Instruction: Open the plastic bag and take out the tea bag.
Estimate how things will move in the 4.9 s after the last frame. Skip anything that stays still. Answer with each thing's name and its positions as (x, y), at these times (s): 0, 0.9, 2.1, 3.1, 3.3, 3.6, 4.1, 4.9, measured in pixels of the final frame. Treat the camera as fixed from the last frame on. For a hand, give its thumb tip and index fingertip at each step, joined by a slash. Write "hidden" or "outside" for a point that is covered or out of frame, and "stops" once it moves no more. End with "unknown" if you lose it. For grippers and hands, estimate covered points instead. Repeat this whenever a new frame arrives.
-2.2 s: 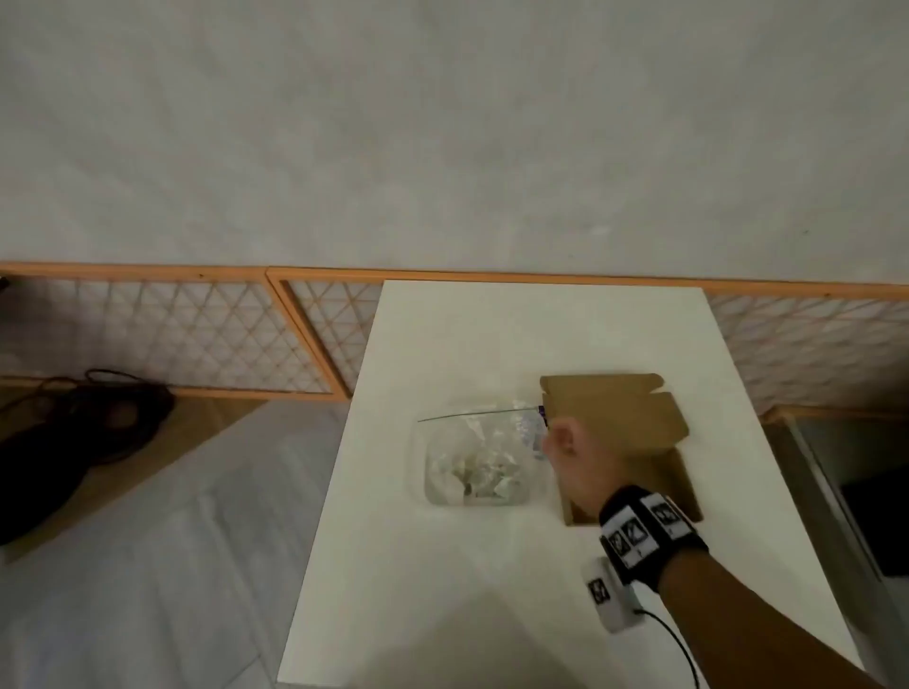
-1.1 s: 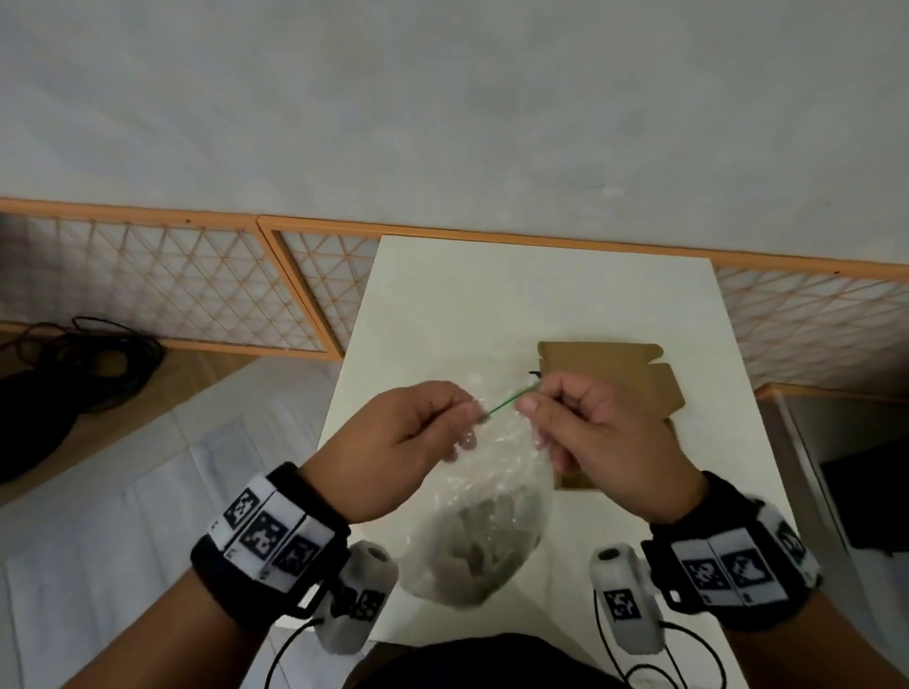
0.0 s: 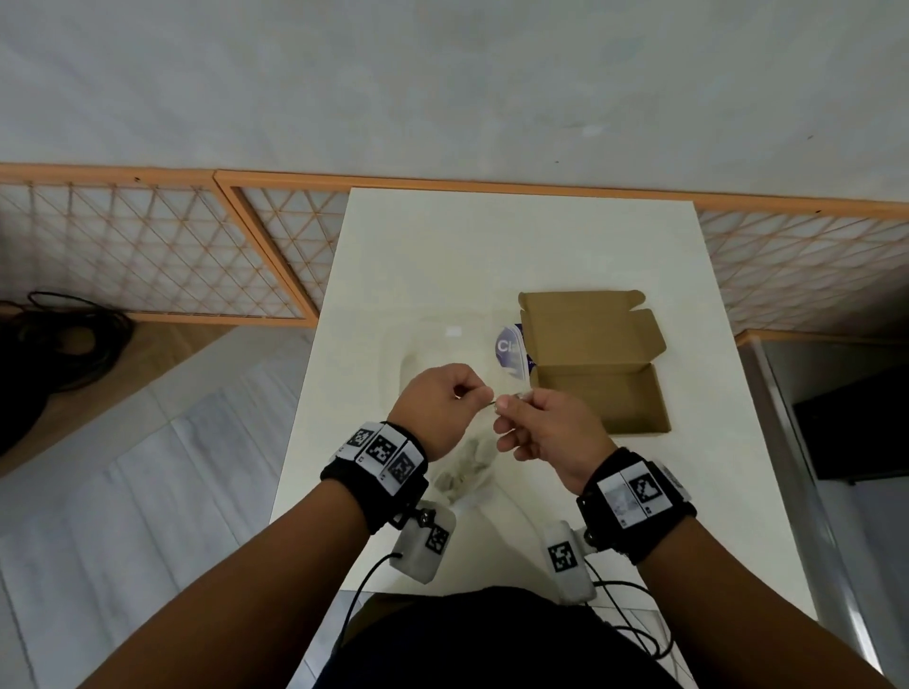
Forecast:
clear plastic zip bag: (469, 462) (487, 441) (490, 432) (499, 470) (494, 471) (504, 472) (497, 462) (511, 453)
left hand: (488, 389)/(482, 402) (473, 413)/(470, 363) (449, 417)/(461, 414) (475, 438)/(454, 440) (469, 454)/(454, 456) (492, 461)/(456, 452) (486, 438)/(496, 441) (492, 435)/(480, 426)
right hand: (498, 399)/(500, 411) (538, 394)/(507, 387) (538, 412)/(508, 423) (534, 428)/(515, 440) (515, 445)/(529, 439) (531, 448)/(534, 456) (532, 458)/(526, 476) (524, 443)/(519, 416)

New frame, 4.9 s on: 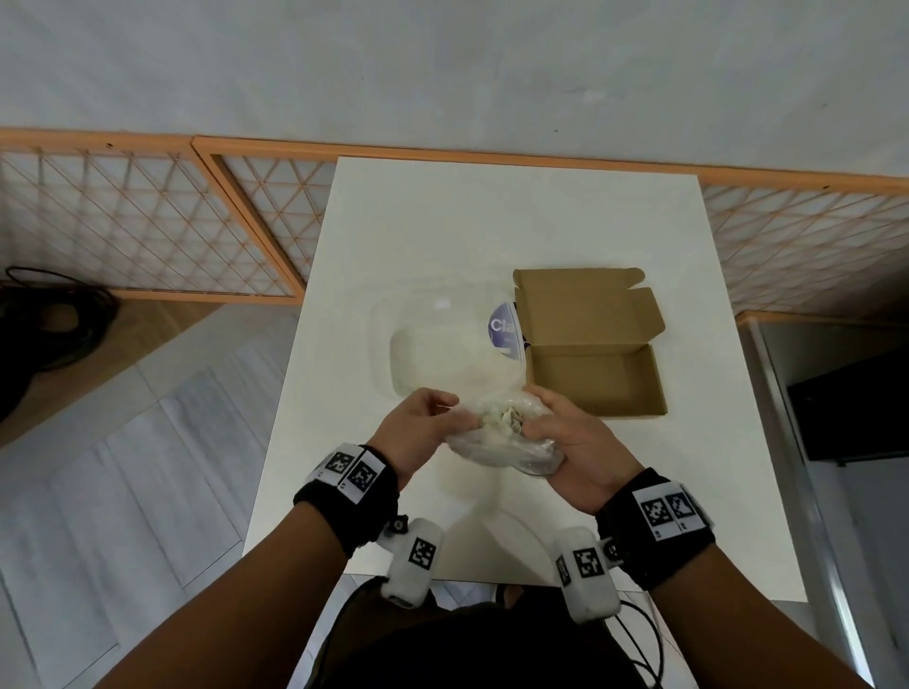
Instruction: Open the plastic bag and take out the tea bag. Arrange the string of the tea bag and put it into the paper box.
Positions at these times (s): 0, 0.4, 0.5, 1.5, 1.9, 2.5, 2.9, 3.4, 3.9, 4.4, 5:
clear plastic zip bag: (501, 436) (498, 450) (492, 450) (473, 460) (472, 452) stops
bunch of white tea bags: hidden hidden hidden hidden (485, 447) (484, 427) (492, 413) (465, 371) (485, 358) (491, 358) (522, 326)
left hand: (482, 418)/(470, 408) (425, 425)/(466, 429) (424, 433)/(466, 414) (438, 467)/(463, 406) (441, 458)/(461, 401) (476, 416)/(477, 416) (485, 405)/(477, 402) (447, 364)/(450, 358) (475, 352)/(478, 321) (475, 341)/(480, 340) (509, 389)/(515, 389)
right hand: (515, 426)/(510, 398) (545, 439)/(533, 433) (544, 440)/(515, 434) (495, 463)/(480, 439) (492, 442)/(503, 442) (493, 414)/(503, 416) (510, 402)/(514, 406) (533, 387)/(530, 382) (508, 355)/(501, 365) (528, 355)/(505, 350) (547, 318)/(533, 329)

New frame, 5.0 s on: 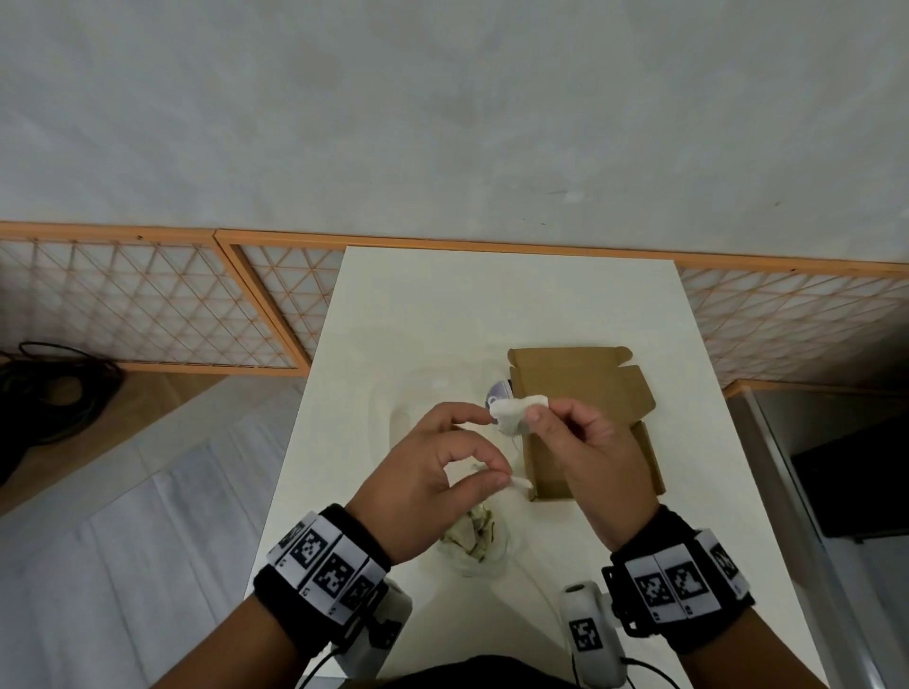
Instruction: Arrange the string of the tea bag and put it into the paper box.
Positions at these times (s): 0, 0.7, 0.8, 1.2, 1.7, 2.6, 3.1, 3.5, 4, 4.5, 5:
bunch of white tea bags: (514, 416) (489, 442) (480, 425) (527, 403) (476, 446) (427, 464) (470, 483) (484, 477) (473, 471) (468, 469) (471, 458)
left hand: (503, 478)/(509, 478) (484, 420)/(484, 423) (470, 403)/(474, 408) (499, 466)/(499, 467) (474, 425)/(477, 423) (425, 442)/(432, 434) (475, 467)/(475, 460) (489, 456)/(491, 451) (465, 458)/(474, 447) (466, 450)/(473, 445) (473, 441)/(484, 433)
right hand: (537, 409)/(524, 418) (530, 437)/(517, 432) (525, 452)/(512, 450) (545, 400)/(537, 391) (495, 424)/(501, 428) (477, 501)/(470, 503) (522, 443)/(509, 444) (517, 446)/(502, 445) (503, 440)/(494, 444) (503, 430)/(503, 450) (492, 447)/(489, 467)

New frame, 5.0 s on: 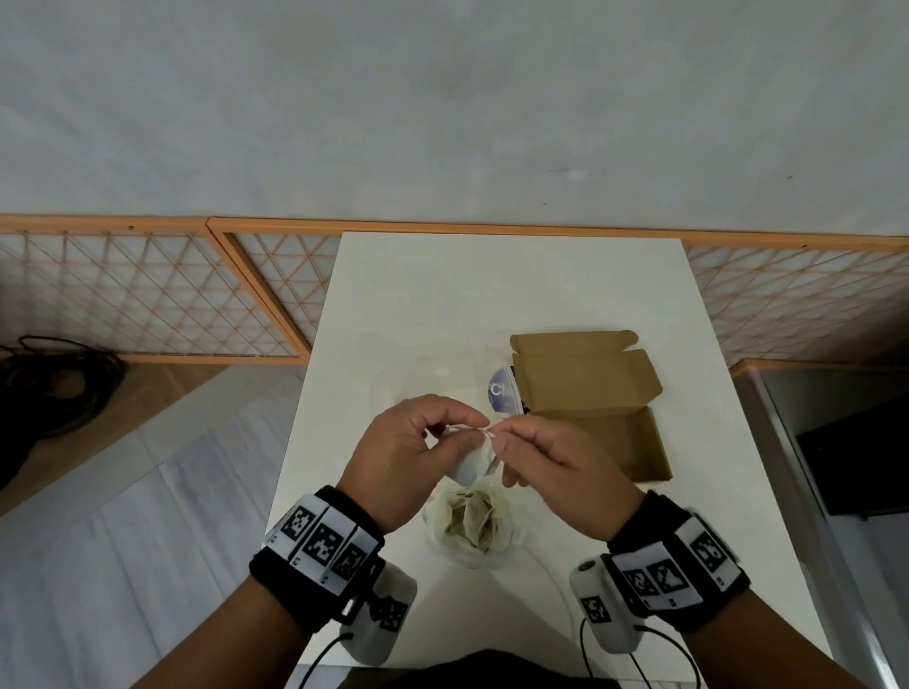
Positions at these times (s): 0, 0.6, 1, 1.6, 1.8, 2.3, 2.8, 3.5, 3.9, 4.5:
bunch of white tea bags: (473, 456) (602, 402) (554, 437) (546, 416) (548, 417) stops
bunch of white tea bags: hidden hidden hidden hidden hidden hidden (493, 479) (492, 465) (504, 451) (501, 445)
left hand: (475, 435)/(486, 427) (461, 481)/(462, 474) (455, 510)/(458, 506) (460, 513)/(458, 512) (461, 510)/(461, 508) (447, 509)/(457, 494) (460, 516)/(459, 486) (475, 456)/(486, 462) (491, 477)/(487, 467) (484, 455)/(486, 462)
right hand: (494, 441)/(492, 461) (612, 407)/(619, 416) (556, 435)/(562, 439) (554, 407)/(565, 431) (550, 416)/(562, 438) (461, 513)/(458, 508) (504, 475)/(507, 476) (503, 459)/(508, 467) (520, 444)/(522, 442) (516, 440)/(504, 430)

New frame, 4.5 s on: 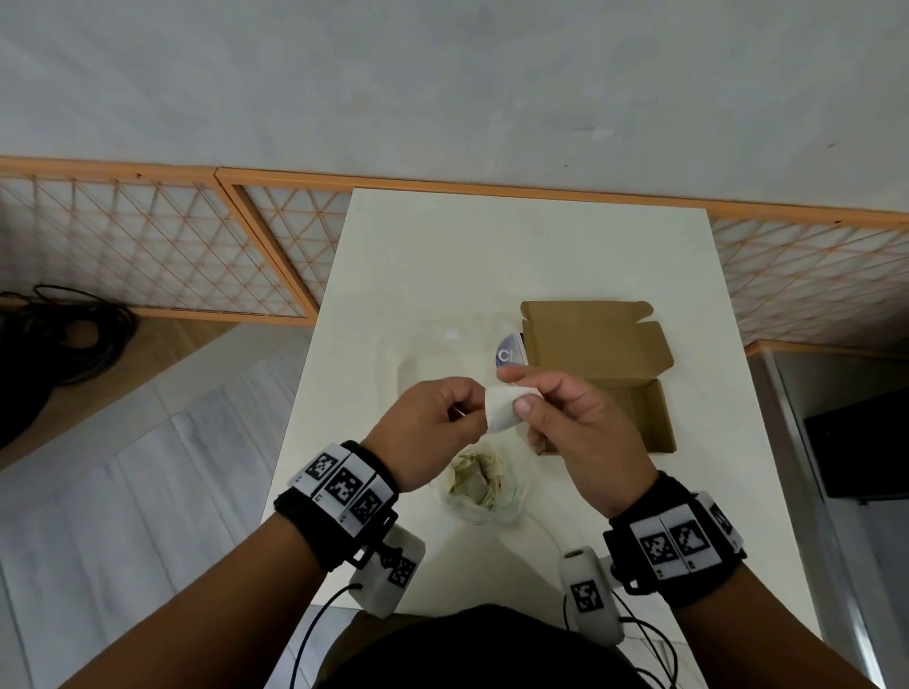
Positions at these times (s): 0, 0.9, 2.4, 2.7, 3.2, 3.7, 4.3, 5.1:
bunch of white tea bags: (507, 406) (443, 421) (553, 428) (580, 427) (564, 415) (553, 406) (490, 403) (416, 433)
left hand: (489, 416)/(491, 422) (438, 408)/(438, 409) (552, 430)/(550, 425) (567, 438)/(564, 436) (548, 429)/(547, 428) (543, 416)/(548, 410) (487, 383)/(486, 351) (410, 417)/(412, 419)
right hand: (523, 402)/(511, 391) (482, 454)/(484, 469) (605, 355)/(598, 362) (643, 316)/(638, 325) (623, 357)/(619, 328) (567, 377)/(550, 383) (517, 375)/(492, 379) (467, 451)/(473, 463)

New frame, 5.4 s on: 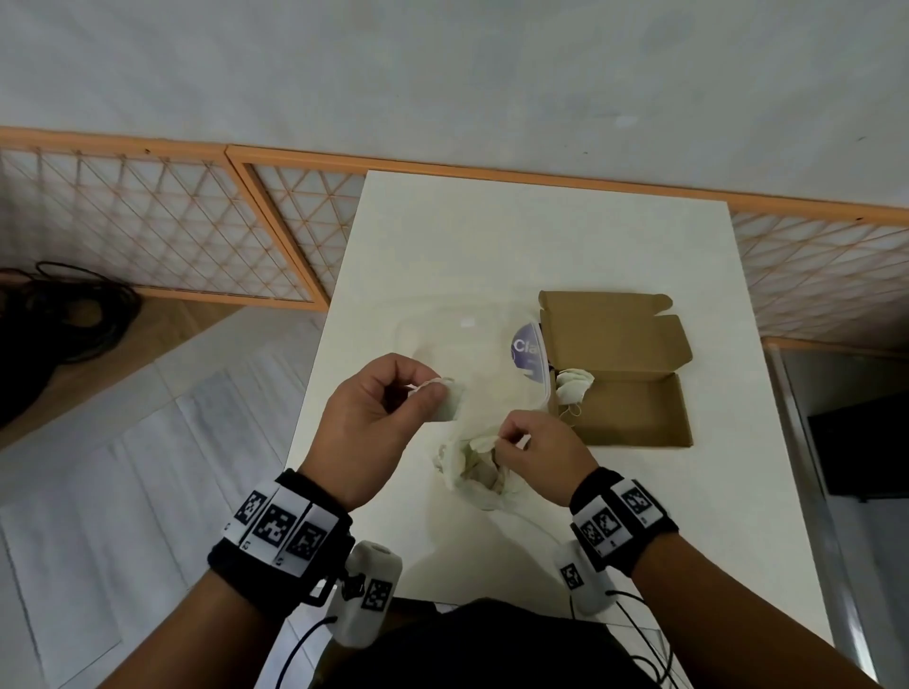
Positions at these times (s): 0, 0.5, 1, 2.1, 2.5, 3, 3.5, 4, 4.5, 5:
bunch of white tea bags: (440, 401) (487, 428) (528, 409) (518, 415) (505, 404) (470, 404) (461, 400) (480, 399) (550, 403) (540, 397)
left hand: (437, 386)/(435, 390) (481, 410)/(481, 406) (518, 400)/(524, 398) (511, 399)/(514, 398) (502, 384)/(501, 382) (463, 382)/(469, 375) (460, 379)/(464, 373) (471, 381)/(482, 363) (547, 395)/(554, 384) (530, 401)/(548, 397)
right hand: (498, 445)/(504, 451) (555, 398)/(552, 410) (558, 380)/(557, 382) (536, 415)/(524, 396) (524, 417)/(515, 411) (481, 482)/(465, 464) (487, 465)/(496, 463) (560, 399)/(554, 369) (575, 367)/(587, 377) (564, 371)/(554, 353)

